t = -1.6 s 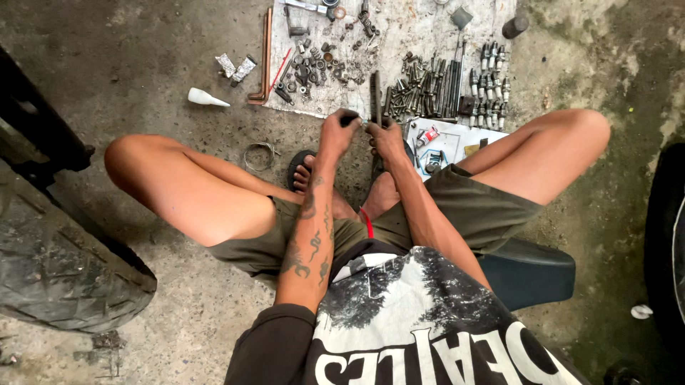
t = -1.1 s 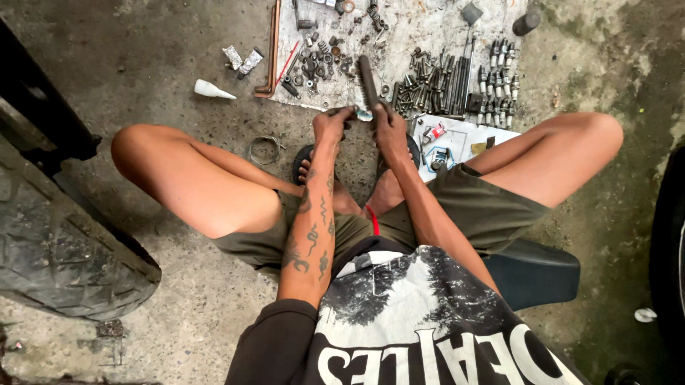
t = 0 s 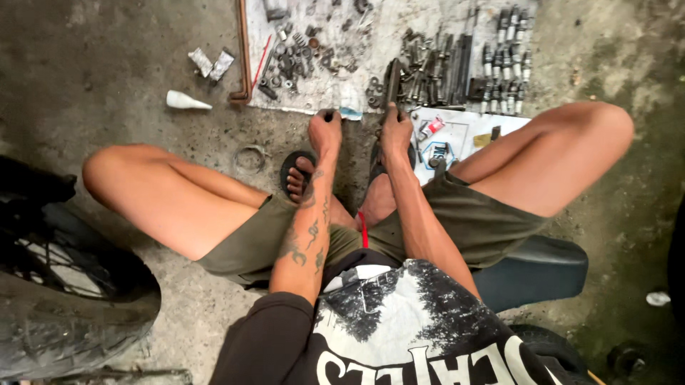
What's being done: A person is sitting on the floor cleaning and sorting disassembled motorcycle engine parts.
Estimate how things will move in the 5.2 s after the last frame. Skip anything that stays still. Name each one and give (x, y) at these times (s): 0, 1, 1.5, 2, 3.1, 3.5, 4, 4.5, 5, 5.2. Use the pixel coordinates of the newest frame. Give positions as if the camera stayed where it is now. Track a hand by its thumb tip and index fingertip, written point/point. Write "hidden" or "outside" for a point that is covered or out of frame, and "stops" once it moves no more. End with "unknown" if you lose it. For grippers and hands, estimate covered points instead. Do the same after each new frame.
wire brush: (392, 91) (335, 84) (332, 104) (338, 118) (342, 81) (343, 96) (335, 108) (326, 120) (357, 102) (366, 99)
small metal washer: hidden hidden hidden hidden hidden (332, 123) (328, 127) (315, 116) (340, 122) (346, 117)
left hand: (336, 113)/(334, 114) (322, 88)/(320, 93) (323, 108)/(323, 113) (316, 107)/(308, 104) (334, 98)/(331, 99) (332, 132)/(331, 127) (331, 130)/(328, 125) (312, 117)/(311, 112) (337, 122)/(336, 114) (343, 117)/(341, 112)
right hand: (391, 105)/(389, 110) (339, 104)/(344, 100) (336, 123)/(343, 115) (339, 134)/(348, 129) (344, 97)/(353, 91) (333, 123)/(344, 114) (340, 125)/(343, 119) (333, 142)/(338, 135) (345, 119)/(352, 112) (349, 117)/(356, 113)

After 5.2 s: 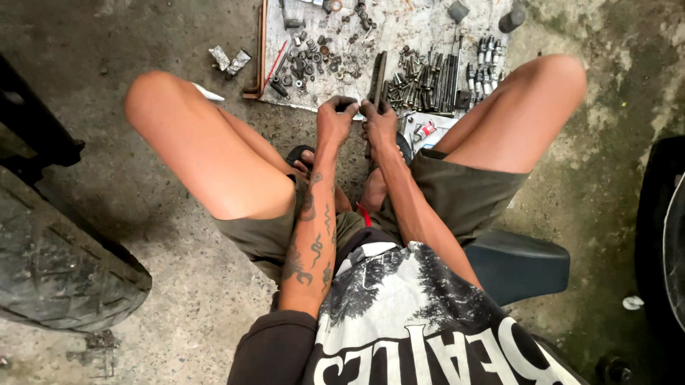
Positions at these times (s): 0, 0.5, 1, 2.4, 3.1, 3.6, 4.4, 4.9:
wire brush: (378, 88) (364, 85) (419, 90) (401, 90) (393, 98) (393, 99) (369, 84) (400, 77)
left hand: (356, 105)/(354, 101) (341, 97)/(340, 101) (373, 106)/(373, 108) (367, 114)/(367, 112) (383, 132)/(385, 112) (385, 130)/(385, 113) (348, 109)/(348, 111) (341, 112)/(341, 111)
right hand: (363, 102)/(367, 103) (364, 98)/(372, 98) (416, 99)/(414, 105) (401, 100)/(399, 111) (393, 111)/(391, 119) (395, 111)/(391, 120) (370, 91)/(372, 98) (399, 84)/(392, 90)

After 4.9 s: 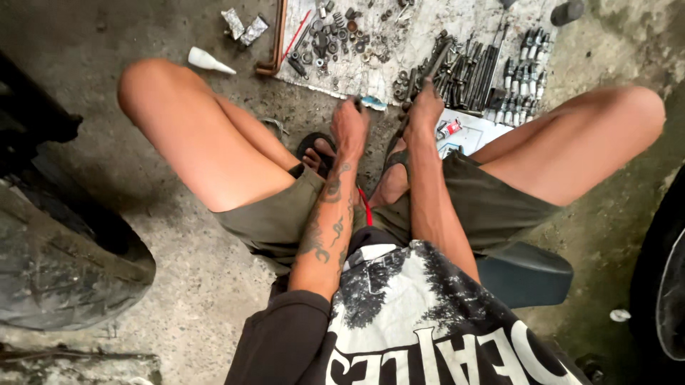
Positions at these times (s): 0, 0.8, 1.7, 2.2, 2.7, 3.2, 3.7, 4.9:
wire brush: (430, 75) (447, 75) (419, 100) (434, 81) (414, 84) (384, 86) (389, 72) (358, 77)
left hand: (360, 106)/(360, 103) (388, 85)/(407, 74) (377, 104)/(378, 90) (396, 88)/(406, 81) (369, 93)/(368, 88) (341, 87)/(331, 79) (358, 62)/(356, 53) (344, 84)/(341, 87)
right hand: (429, 83)/(419, 87) (446, 83)/(439, 94) (411, 116)/(422, 118) (425, 93)/(436, 93) (408, 97)/(415, 96) (380, 103)/(389, 99) (387, 88)/(387, 89) (360, 99)/(370, 88)

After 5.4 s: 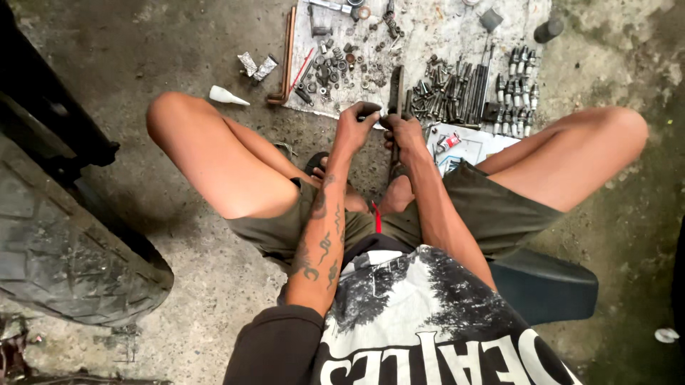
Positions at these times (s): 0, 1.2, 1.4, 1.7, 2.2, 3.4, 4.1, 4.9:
wire brush: (396, 98) (430, 97) (416, 96) (420, 93) (419, 92) (423, 90) (422, 88) (418, 87)
small metal washer: (379, 117) (371, 127) (383, 113) (392, 108) (397, 106) stops
left hand: (379, 114)/(378, 107) (375, 126)/(374, 128) (382, 115)/(385, 113) (390, 116)/(395, 110) (386, 120)/(397, 104) (386, 106)/(393, 93) (384, 128)/(386, 105) (381, 110)/(380, 109)
right hand: (384, 118)/(389, 115) (427, 108)/(421, 115) (416, 108)/(411, 116) (420, 106)/(413, 115) (420, 105)/(413, 113) (423, 101)/(416, 111) stops

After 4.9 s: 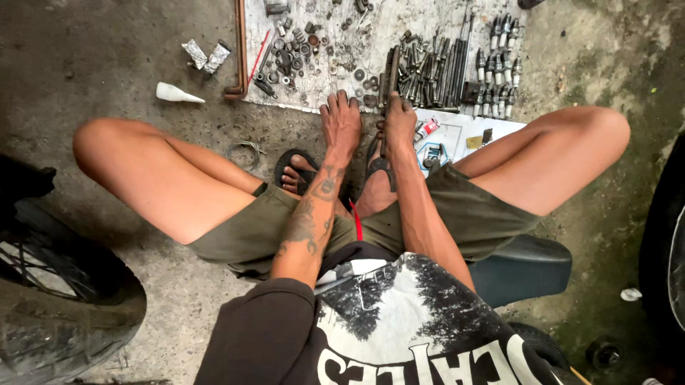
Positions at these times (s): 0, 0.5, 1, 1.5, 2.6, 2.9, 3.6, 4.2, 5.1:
wire brush: (392, 80) (388, 82) (367, 84) (345, 85) (341, 92) (349, 94) (380, 90) (409, 85) (368, 82)
small metal washer: hidden hidden hidden (333, 90) (326, 118) (327, 121) (333, 106) hidden hidden
left hand: (352, 109)/(352, 107) (350, 104)/(351, 84) (333, 73)/(324, 67) (332, 85)/(329, 87) (322, 115)/(318, 116) (319, 117)/(319, 121) (337, 103)/(336, 104) (359, 106)/(355, 106) (343, 86)/(338, 89)
right hand: (393, 94)/(387, 102) (390, 97)/(383, 104) (369, 98)/(368, 106) (346, 99)/(355, 95) (329, 113)/(336, 106) (339, 116)/(345, 109) (378, 101)/(373, 109) (404, 98)/(391, 108) (370, 93)/(367, 100)

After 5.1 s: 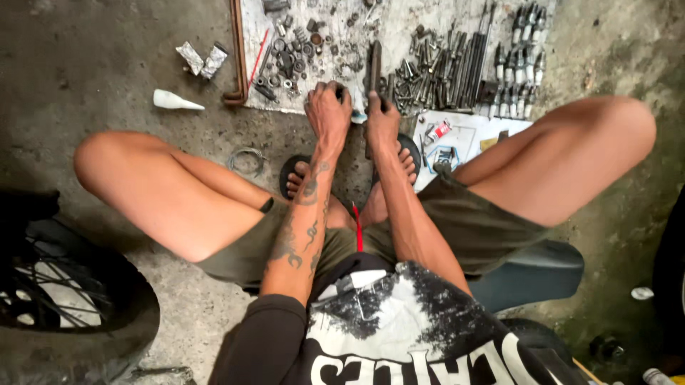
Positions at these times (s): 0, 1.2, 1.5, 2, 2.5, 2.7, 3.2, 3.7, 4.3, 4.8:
wire brush: (374, 79) (404, 93) (385, 86) (352, 90) (346, 89) (351, 94) (320, 106) (362, 98) (326, 109) (390, 92)
small dark metal ring: hidden hidden hidden hidden hidden hidden (313, 117) (342, 133) (325, 122) (344, 117)
left hand: (345, 90)/(340, 92) (309, 115)/(302, 112) (308, 112)/(300, 113) (292, 98)/(281, 89) (289, 87)/(291, 80) (292, 81)/(284, 76) (316, 112)/(311, 114) (341, 137)/(341, 131) (324, 117)/(317, 123) (341, 118)/(342, 118)
right hand: (375, 92)/(372, 98) (399, 109)/(397, 113) (384, 103)/(383, 104) (354, 105)/(354, 122) (347, 106)/(350, 123) (353, 111)/(350, 121) (326, 127)/(335, 115) (350, 124)/(355, 114) (336, 127)/(343, 127) (395, 108)/(383, 114)

